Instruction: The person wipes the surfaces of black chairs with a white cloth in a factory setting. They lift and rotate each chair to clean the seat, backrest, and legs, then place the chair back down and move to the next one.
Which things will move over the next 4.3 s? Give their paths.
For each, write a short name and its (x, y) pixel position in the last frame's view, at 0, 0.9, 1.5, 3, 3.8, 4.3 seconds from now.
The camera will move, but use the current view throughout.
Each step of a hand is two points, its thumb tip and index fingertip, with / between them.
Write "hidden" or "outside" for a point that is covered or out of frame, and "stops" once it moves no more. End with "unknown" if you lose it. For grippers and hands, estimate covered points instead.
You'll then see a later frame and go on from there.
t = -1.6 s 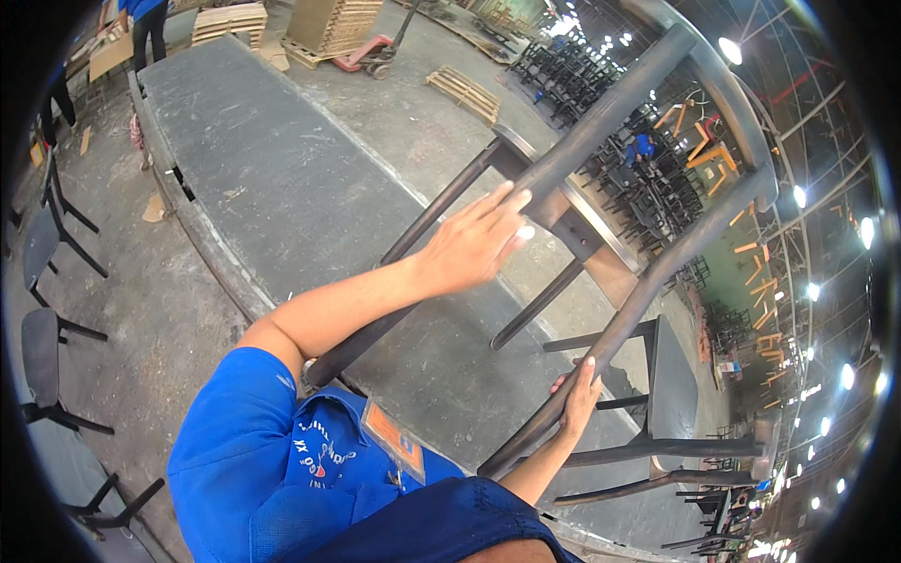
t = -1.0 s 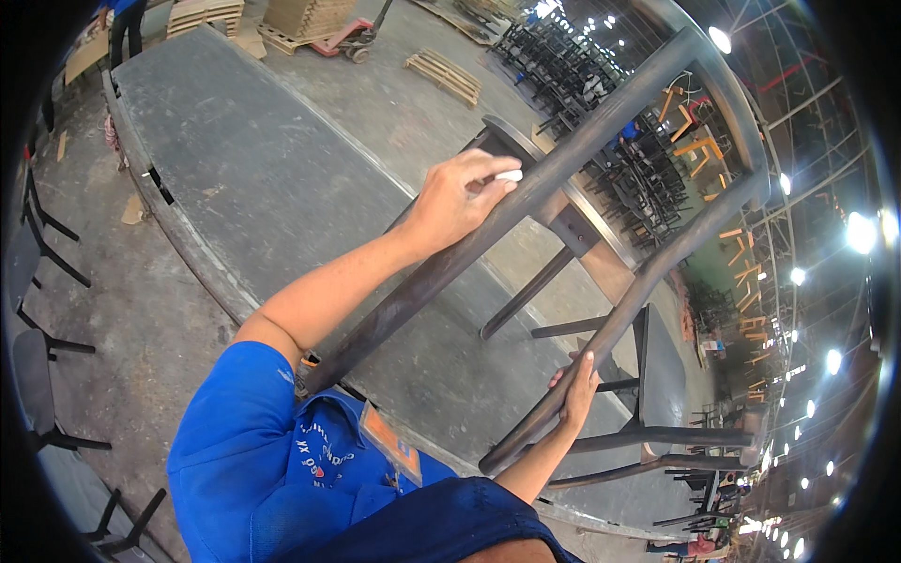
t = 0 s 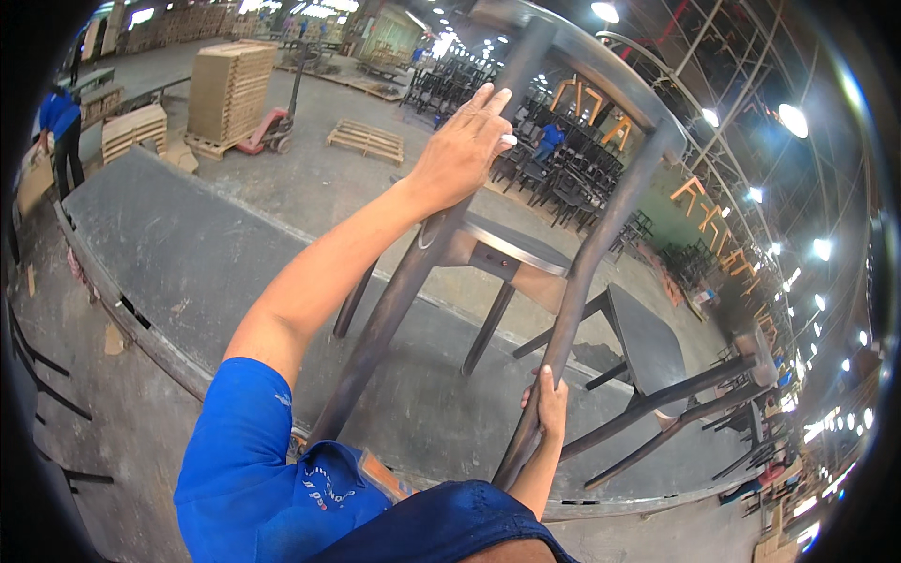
black wooden chair: (500, 256) (497, 265) (493, 253) (515, 243) (525, 254) (529, 246)
small white chalk piece: (508, 139) (636, 124) (572, 78) (564, 293) (561, 256) (542, 311)
left hand: (506, 139)/(504, 125) (636, 123)/(632, 109) (574, 76)/(565, 63) (554, 289)/(576, 283) (557, 254)/(573, 242) (535, 308)/(559, 295)
right hand: (545, 366)/(534, 378) (525, 384)/(520, 388) (528, 371)/(522, 379) (519, 344)/(522, 347) (504, 350)/(504, 339) (502, 331)/(505, 328)

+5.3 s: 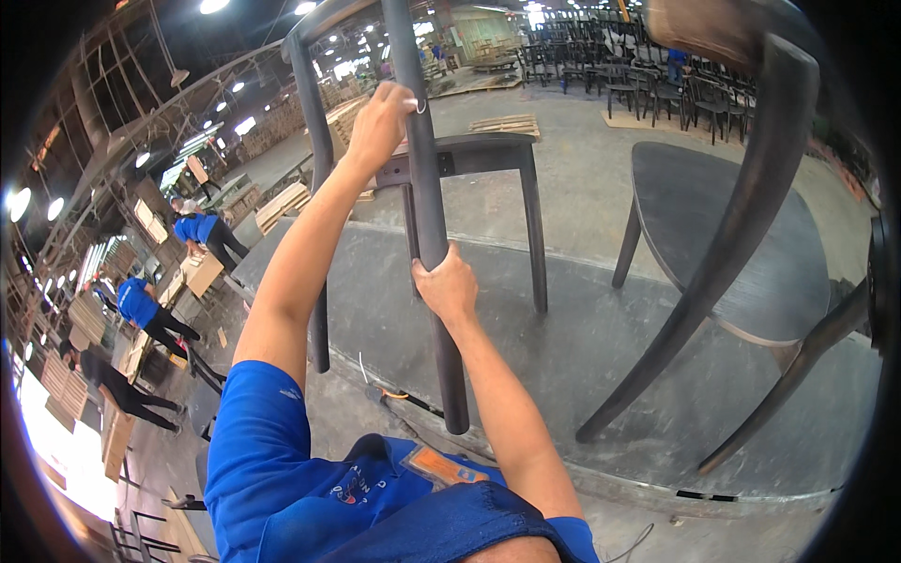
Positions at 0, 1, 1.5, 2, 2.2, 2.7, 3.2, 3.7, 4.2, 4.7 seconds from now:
black wooden chair: (443, 158) (400, 136) (368, 145) (375, 139) (375, 137) (378, 141) stops
small white chalk piece: (411, 103) (340, 284) (301, 307) (312, 283) (307, 279) (297, 289) (303, 280) (299, 272) (330, 209) hidden
left hand: (405, 108)/(410, 100) (339, 285)/(336, 284) (301, 306)/(301, 303) (316, 284)/(310, 279) (309, 281)/(304, 277) (299, 286)/(303, 284) (303, 280)/(302, 279) (301, 274)/(299, 269) (327, 210)/(325, 203) (324, 199)/(326, 188)
right hand: (417, 263)/(446, 249) (444, 205)/(459, 204) (458, 179)/(473, 182) (461, 180)/(475, 182) (453, 184)/(469, 184) (439, 204)/(454, 199) (439, 246)/(451, 240) (432, 274)/(450, 277) (424, 300)/(438, 305) (418, 302)/(431, 307)

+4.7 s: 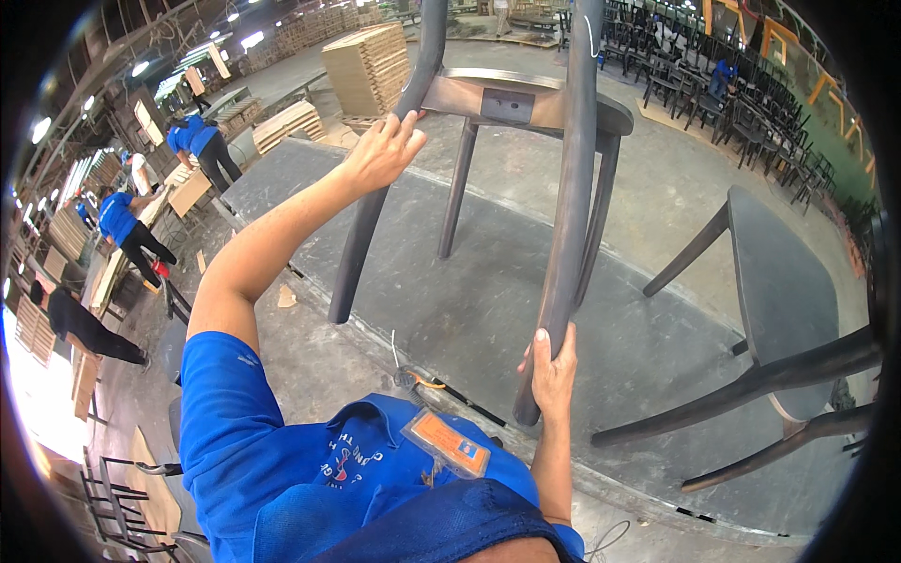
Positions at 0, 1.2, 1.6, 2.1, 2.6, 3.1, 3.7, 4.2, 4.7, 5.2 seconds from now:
black wooden chair: (510, 104) (474, 122) (479, 126) (480, 113) (475, 126) (438, 155) (409, 171) (494, 153) (500, 122) (500, 115)
small white chalk piece: hidden (356, 194) (346, 208) (335, 224) (292, 272) (300, 357) (252, 319) (336, 247) (354, 187) (353, 182)
left hand: (402, 150)/(410, 136) (357, 194)/(352, 190) (369, 178)/(360, 174) (338, 229)/(330, 224) (292, 275)/(304, 271) (298, 357)/(304, 352) (247, 319)/(259, 319) (332, 244)/(344, 253) (353, 188)/(355, 189) (352, 180)/(354, 182)
right hand: (540, 329)/(543, 332) (560, 312)/(580, 297) (568, 280)/(588, 270) (522, 356)/(533, 347) (393, 401)/(406, 396) (342, 407)/(338, 387) (586, 316)/(532, 306) (596, 278)/(614, 289) (615, 158)/(632, 178) (612, 154)/(628, 167)

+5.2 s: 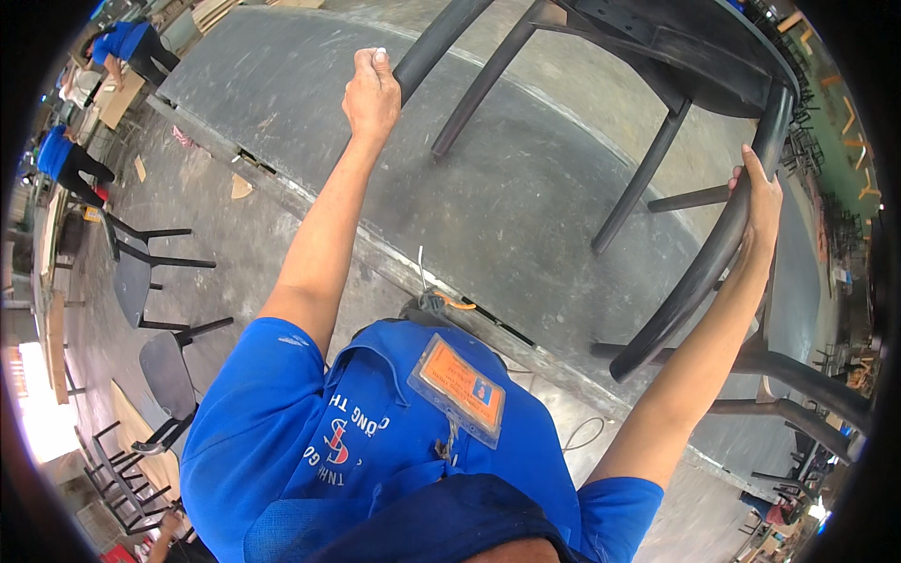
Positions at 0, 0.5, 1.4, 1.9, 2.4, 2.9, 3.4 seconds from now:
black wooden chair: (655, 42) (647, 35) (642, 39) (648, 29) (639, 28) (624, 28) (586, 88)
small white chalk piece: (379, 53) (314, 119) (331, 270) (304, 244) (307, 129) (340, 116) (342, 98)
left hand: (381, 52)/(375, 54) (310, 118)/(325, 116) (331, 269)/(341, 267) (304, 243)/(308, 241) (311, 131)/(306, 126) (338, 118)/(338, 109) (342, 103)/(342, 96)
right hand: (743, 145)/(744, 158) (733, 173)/(733, 182) (723, 159)/(725, 166) (711, 188)/(721, 185) (708, 215)/(718, 213) (705, 247)/(718, 247) (555, 292)/(575, 301)

